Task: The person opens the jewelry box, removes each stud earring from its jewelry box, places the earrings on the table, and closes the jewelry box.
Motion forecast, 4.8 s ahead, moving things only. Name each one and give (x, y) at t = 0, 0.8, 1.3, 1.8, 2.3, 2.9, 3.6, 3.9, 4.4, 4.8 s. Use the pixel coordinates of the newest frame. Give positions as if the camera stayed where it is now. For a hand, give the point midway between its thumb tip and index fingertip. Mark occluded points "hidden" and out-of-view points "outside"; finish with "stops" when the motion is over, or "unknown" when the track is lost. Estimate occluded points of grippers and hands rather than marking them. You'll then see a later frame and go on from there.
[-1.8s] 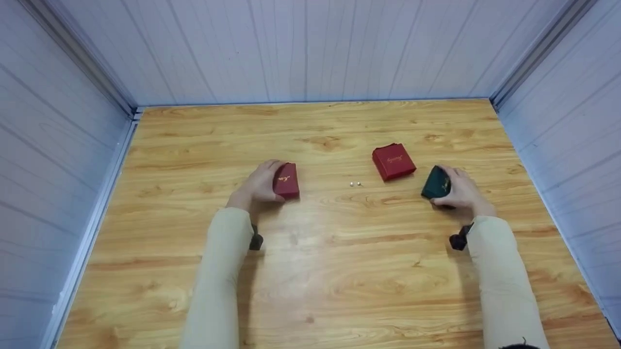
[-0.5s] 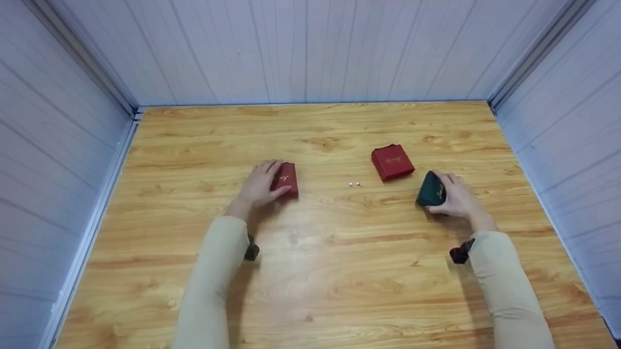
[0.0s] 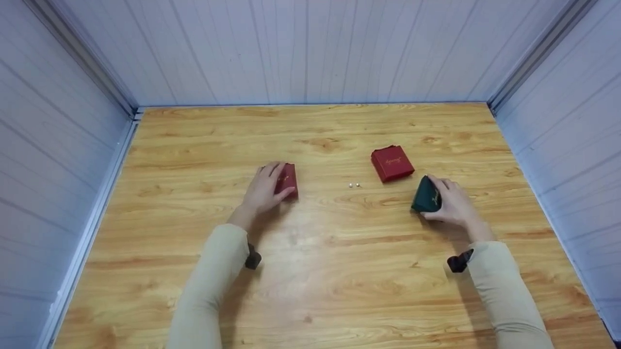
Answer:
dark green jewelry box lid: (431, 194) (416, 203) (404, 210) (394, 216) (381, 227) (367, 239) (354, 247) (352, 248) (348, 250) (347, 250)
green jewelry box base with black insert: (423, 204) (408, 214) (397, 220) (387, 226) (375, 236) (362, 246) hidden hidden hidden hidden
left hand: (286, 173) (293, 186) (301, 199) (308, 212) (314, 225) (319, 236) (323, 243) (324, 245) stops
right hand: (422, 193) (407, 202) (395, 210) (384, 215) (370, 226) (356, 237) (343, 246) (340, 248) stops

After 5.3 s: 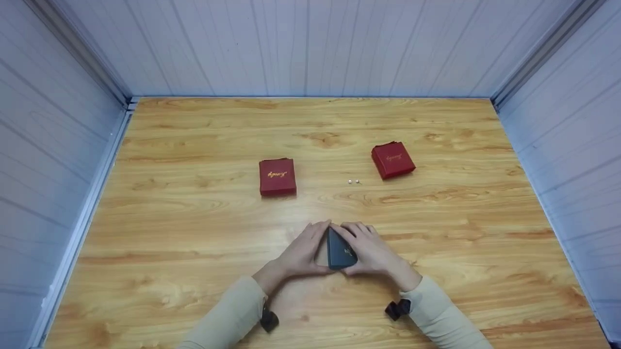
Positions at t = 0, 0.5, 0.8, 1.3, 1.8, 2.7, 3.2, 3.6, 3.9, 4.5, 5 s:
dark green jewelry box lid: (344, 248) (344, 248) (344, 248) (344, 248) (345, 248) (346, 247) (350, 247) (359, 242) (366, 240) (380, 238) (389, 241)
right hand: (334, 245) (334, 245) (334, 246) (333, 246) (334, 246) (334, 245) (337, 245) (346, 240) (354, 238) (368, 237) (377, 240)

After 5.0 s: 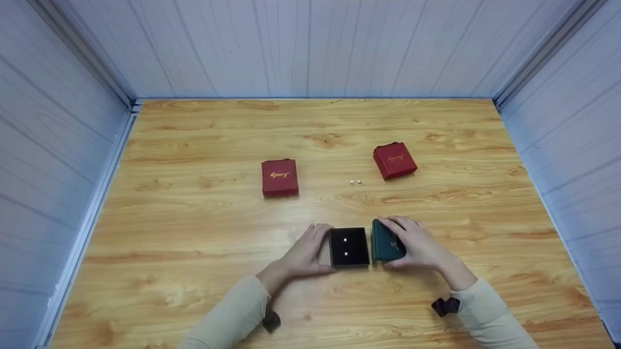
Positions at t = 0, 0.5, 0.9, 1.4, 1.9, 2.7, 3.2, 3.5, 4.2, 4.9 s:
right hand: (378, 240) (377, 244) (377, 245) (378, 246) (379, 246) (374, 238) (370, 235) (366, 234) (356, 233) (348, 238)

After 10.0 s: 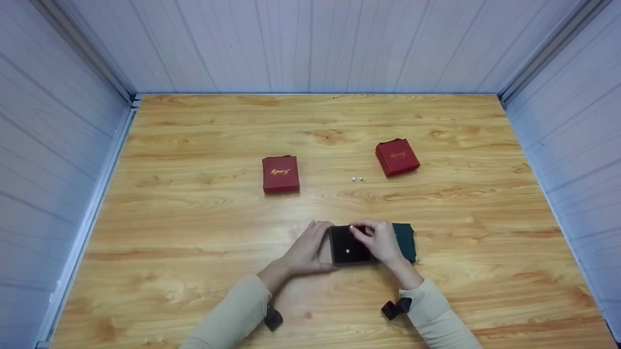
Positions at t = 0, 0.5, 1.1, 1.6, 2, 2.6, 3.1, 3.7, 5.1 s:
pearl stud earring: (351, 227) (352, 220) (355, 205) (356, 194) stops
right hand: (347, 225) (350, 217) (351, 203) (354, 193) (353, 190) (353, 190) (353, 188) (354, 187) (356, 204)

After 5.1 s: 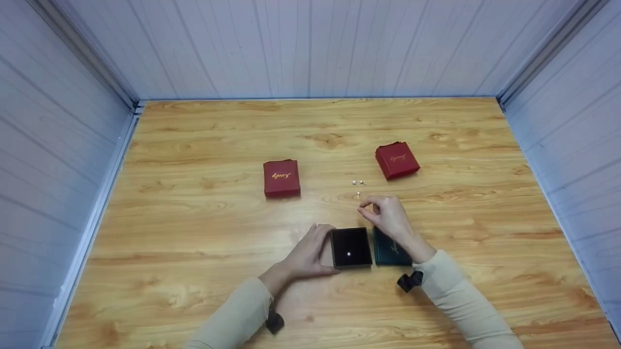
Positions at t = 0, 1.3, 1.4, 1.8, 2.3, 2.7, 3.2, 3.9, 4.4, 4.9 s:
right hand: (356, 207) (353, 231) (352, 233) (350, 240) (347, 246) (345, 249) stops

